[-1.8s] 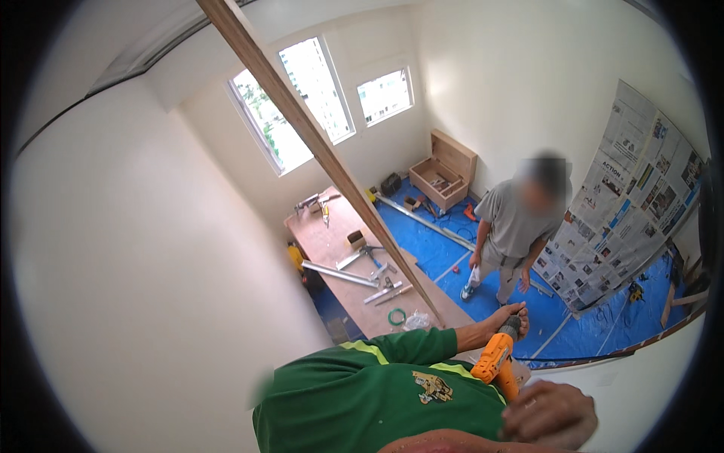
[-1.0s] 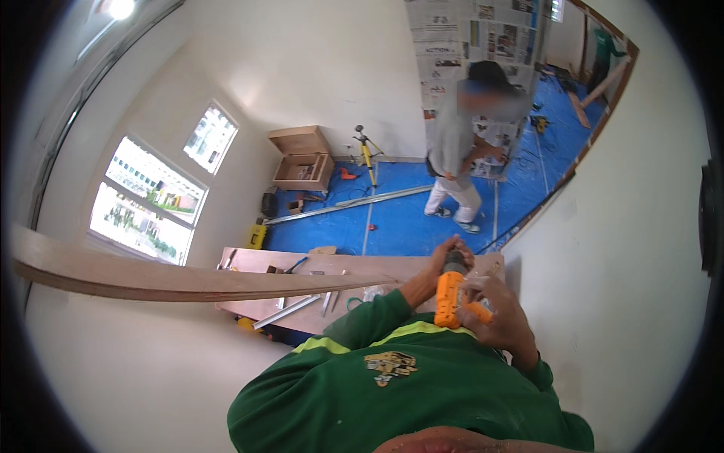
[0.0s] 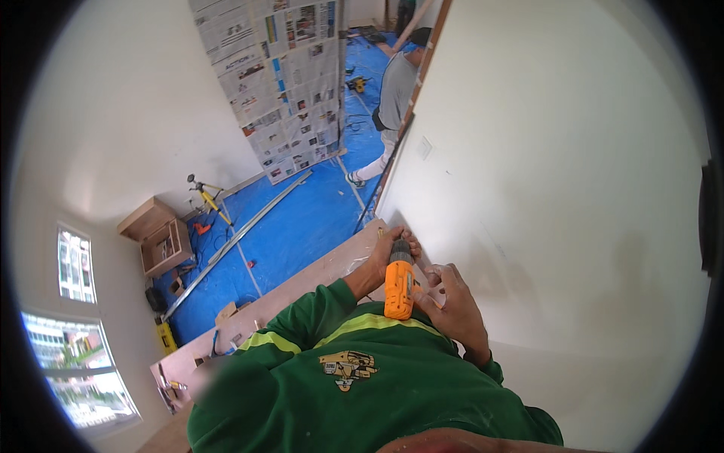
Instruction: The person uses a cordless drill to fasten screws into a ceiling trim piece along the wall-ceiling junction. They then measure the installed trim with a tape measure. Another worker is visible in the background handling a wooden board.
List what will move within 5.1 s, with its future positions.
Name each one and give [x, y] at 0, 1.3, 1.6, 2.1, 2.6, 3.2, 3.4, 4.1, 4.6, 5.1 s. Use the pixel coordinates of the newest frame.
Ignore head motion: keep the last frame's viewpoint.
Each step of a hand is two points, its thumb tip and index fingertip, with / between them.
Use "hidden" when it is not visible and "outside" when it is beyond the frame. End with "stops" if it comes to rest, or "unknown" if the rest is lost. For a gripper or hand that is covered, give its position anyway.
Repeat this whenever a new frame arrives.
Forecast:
orange cordless drill: [399, 285] [432, 339] [432, 353] [459, 370] [604, 428] hidden hidden hidden hidden hidden
left hand: [405, 226]/[403, 237] [488, 292]/[479, 307] [495, 316]/[481, 329] [568, 352]/[542, 364] unknown
right hand: [419, 294]/[431, 274] [417, 352]/[450, 341] [416, 362]/[448, 357] [458, 372]/[491, 372] unknown

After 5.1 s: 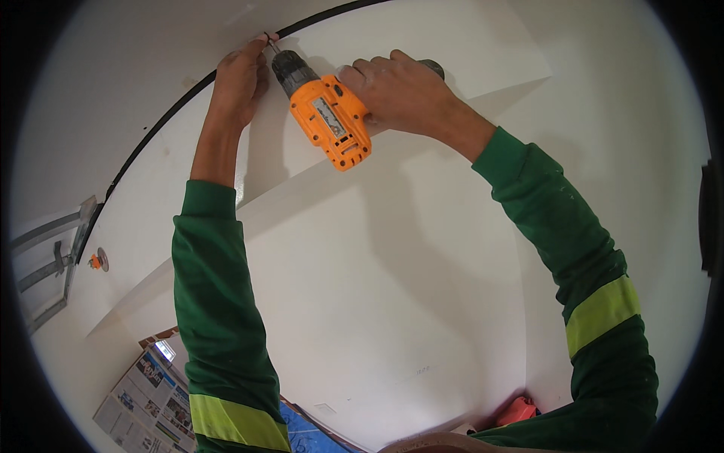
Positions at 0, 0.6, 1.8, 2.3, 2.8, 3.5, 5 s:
orange cordless drill: [327, 116] [319, 115] [308, 113] [309, 106] [308, 103] stops
left hand: [263, 39]/[279, 40] [241, 60]/[263, 59] [343, 159]/[294, 165] [346, 149]/[295, 162] [343, 147]/[289, 162] [343, 147]/[294, 161] [345, 149]/[298, 157]
right hand: [365, 112]/[364, 83] [355, 113]/[350, 83] [344, 115]/[338, 82] [344, 103]/[338, 72] [344, 99]/[338, 72] [342, 96]/[336, 68] [353, 90]/[338, 67]

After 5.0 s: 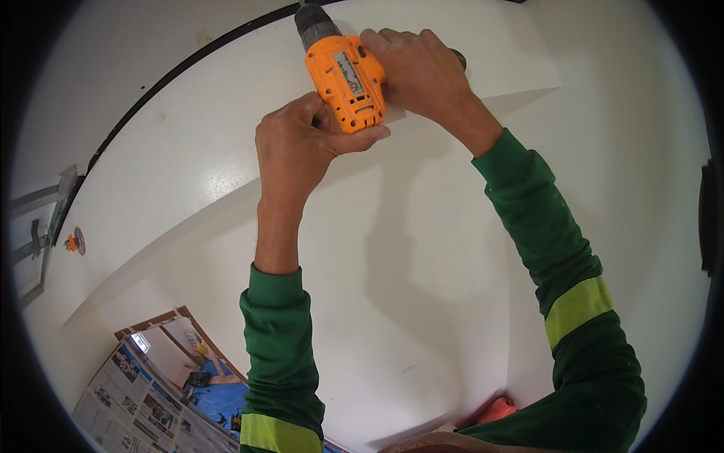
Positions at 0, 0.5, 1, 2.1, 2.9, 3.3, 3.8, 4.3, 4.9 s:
orange cordless drill: [343, 77] [342, 77] [343, 76] [490, 377] [515, 391] [519, 399] [476, 415] [483, 406] [473, 389]
black screw: hidden hidden hidden hidden hidden hidden [422, 348] [445, 334] [452, 298]
handful of black screws: hidden hidden hidden hidden hidden hidden [427, 361] [448, 349] [448, 324]
left hand: [375, 134]/[323, 136] [375, 134]/[326, 133] [374, 133]/[328, 132] [436, 426]/[439, 436] outside outside [417, 348]/[427, 349] [440, 334]/[448, 339] [447, 303]/[457, 310]
right hand: [383, 75]/[372, 48] [382, 73]/[371, 45] [383, 71]/[369, 46] [486, 380]/[491, 366] [502, 390]/[504, 384] [497, 403]/[501, 394] [474, 408]/[474, 389] [486, 399]/[487, 382] [491, 372]/[497, 364]

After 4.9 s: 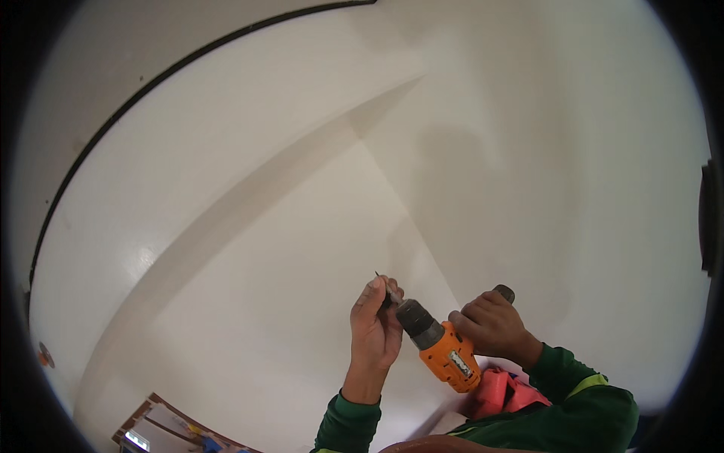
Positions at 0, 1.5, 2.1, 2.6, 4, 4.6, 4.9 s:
orange cordless drill: [447, 352] [322, 150] [316, 145] [317, 140] [321, 130] stops
black screw: [378, 275] [253, 64] [248, 59] [252, 47] hidden hidden hidden
left hand: [374, 281]/[388, 285] [251, 65]/[272, 64] [239, 61]/[263, 67] [351, 218]/[308, 214] [351, 195]/[313, 199] [352, 198]/[317, 199] [349, 196]/[317, 192]
right hand: [456, 330]/[457, 319] [347, 161]/[343, 123] [348, 144]/[339, 114] [344, 151]/[342, 111] [342, 128]/[341, 98] stops

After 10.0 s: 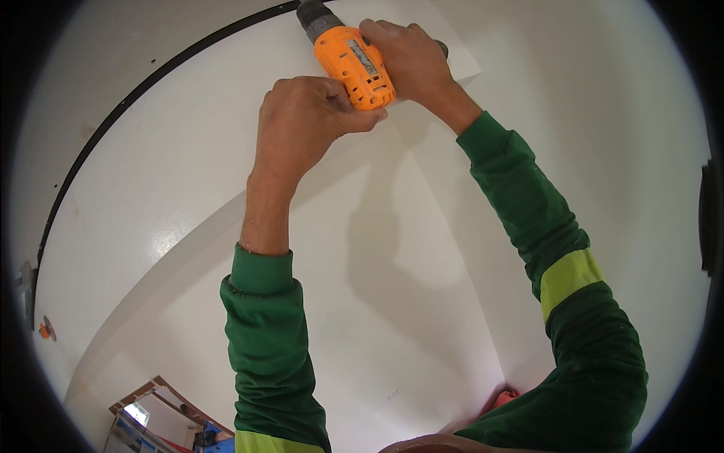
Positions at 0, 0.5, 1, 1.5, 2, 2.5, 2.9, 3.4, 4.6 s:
orange cordless drill: [351, 63] [357, 60] [355, 60] [355, 60] [375, 85] [536, 330] [467, 343] [411, 391] [365, 434]
handful of black screws: hidden hidden hidden hidden hidden [454, 447] outside outside hidden
left hand: [375, 119]/[341, 116] [380, 116]/[347, 114] [371, 117]/[342, 114] [378, 118]/[343, 115] [329, 123]/[341, 126] [452, 434]/[459, 431] outside outside outside
right hand: [367, 68]/[367, 39] [369, 65]/[372, 38] [369, 66]/[370, 39] [369, 64]/[371, 39] [388, 81]/[384, 55] [498, 277]/[501, 271] [426, 324]/[425, 320] [379, 389]/[364, 388] [351, 445]/[338, 437]

